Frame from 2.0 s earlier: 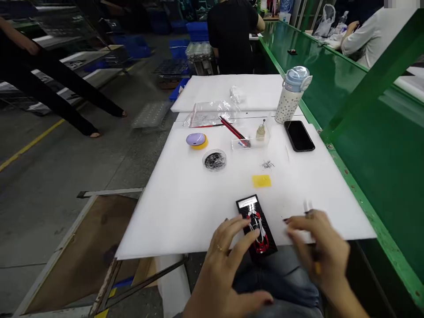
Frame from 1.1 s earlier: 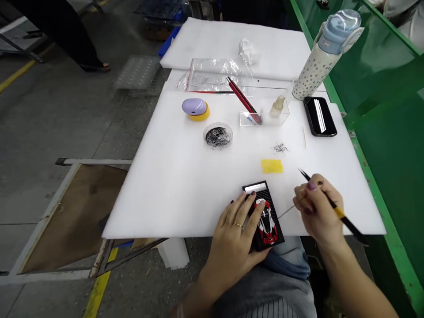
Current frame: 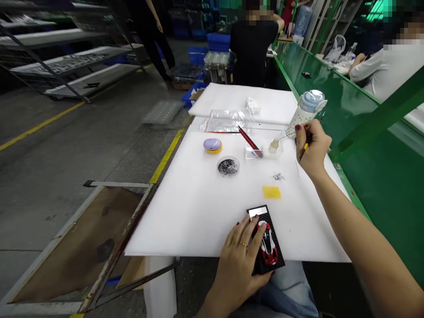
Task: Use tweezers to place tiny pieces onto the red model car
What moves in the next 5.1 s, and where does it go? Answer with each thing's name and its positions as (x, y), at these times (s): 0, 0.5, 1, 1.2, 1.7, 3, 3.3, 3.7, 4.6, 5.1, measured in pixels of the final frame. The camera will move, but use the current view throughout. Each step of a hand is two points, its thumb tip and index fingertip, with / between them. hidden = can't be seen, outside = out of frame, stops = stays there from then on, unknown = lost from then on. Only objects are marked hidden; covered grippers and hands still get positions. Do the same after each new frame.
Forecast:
black tweezers with yellow band: (305, 148) (304, 147) (321, 187) (321, 188) (323, 191) (316, 168) (305, 168) (305, 167) (304, 167) (310, 170)
left hand: (266, 261)/(265, 225) (280, 272)/(266, 227) (283, 291)/(261, 241) (282, 283)/(260, 241) (276, 274)/(257, 247) (252, 238)/(259, 240) (250, 241)/(257, 240) stops
right hand: (299, 124)/(301, 137) (289, 141)/(292, 139) (305, 176)/(303, 180) (304, 177)/(302, 182) (307, 175)/(301, 184) (294, 170)/(295, 177) (287, 171)/(294, 174) (286, 170)/(292, 172) (287, 171)/(291, 173) (289, 169)/(297, 174)

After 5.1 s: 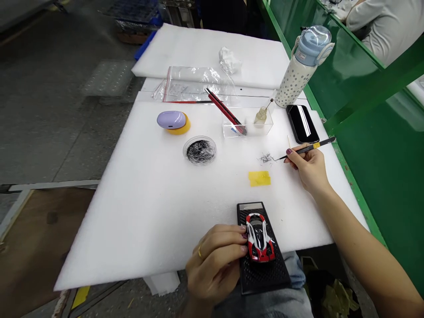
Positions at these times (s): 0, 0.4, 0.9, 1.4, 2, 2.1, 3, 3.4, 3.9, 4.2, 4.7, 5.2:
black tweezers with yellow band: (307, 148) (308, 153) (305, 152) (308, 157) (308, 204) (307, 204) (301, 175) (305, 177) (306, 216) (301, 217) stops
tiny thin black model part: (274, 160) (277, 168) (277, 169) (275, 168) hidden hidden (265, 176) (265, 178) (263, 223) (262, 228) stops
left hand: (238, 248)/(244, 250) (238, 248)/(244, 251) (239, 249)/(244, 250) (240, 250)/(246, 250) (260, 248)/(257, 240) (257, 248)/(256, 239) (248, 257)/(244, 258) (248, 256)/(244, 258) (240, 246)/(245, 255) stops
right hand: (282, 149)/(290, 153) (285, 156)/(294, 159) (285, 156)/(292, 159) (284, 158)/(294, 161) (277, 209)/(287, 213) (275, 211)/(285, 213) (271, 176)/(281, 178) (280, 175)/(289, 181) (288, 218)/(297, 223) (285, 220)/(295, 225) (281, 221)/(291, 226) (282, 221)/(291, 225)

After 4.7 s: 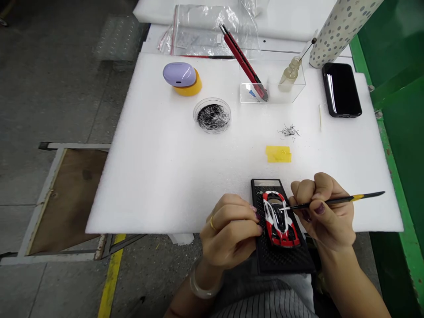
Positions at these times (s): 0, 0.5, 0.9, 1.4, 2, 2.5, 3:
red and white model car on black base: (281, 225) (281, 225) (282, 225) (282, 225) (300, 228) (317, 222) (321, 224)
black tweezers with yellow band: (337, 201) (336, 200) (336, 200) (337, 202) outside (377, 249) (374, 236)
left hand: (258, 224)/(260, 230) (257, 222)/(260, 230) (258, 222)/(259, 229) (259, 223)/(259, 231) (288, 232)/(293, 246) (328, 234)/(326, 237) (313, 224)/(322, 213)
right hand: (312, 202)/(320, 210) (312, 203)/(321, 208) (310, 203)/(319, 208) (310, 204)/(321, 211) (401, 207)/(370, 211) (334, 232)/(351, 232) (336, 232)/(349, 223)

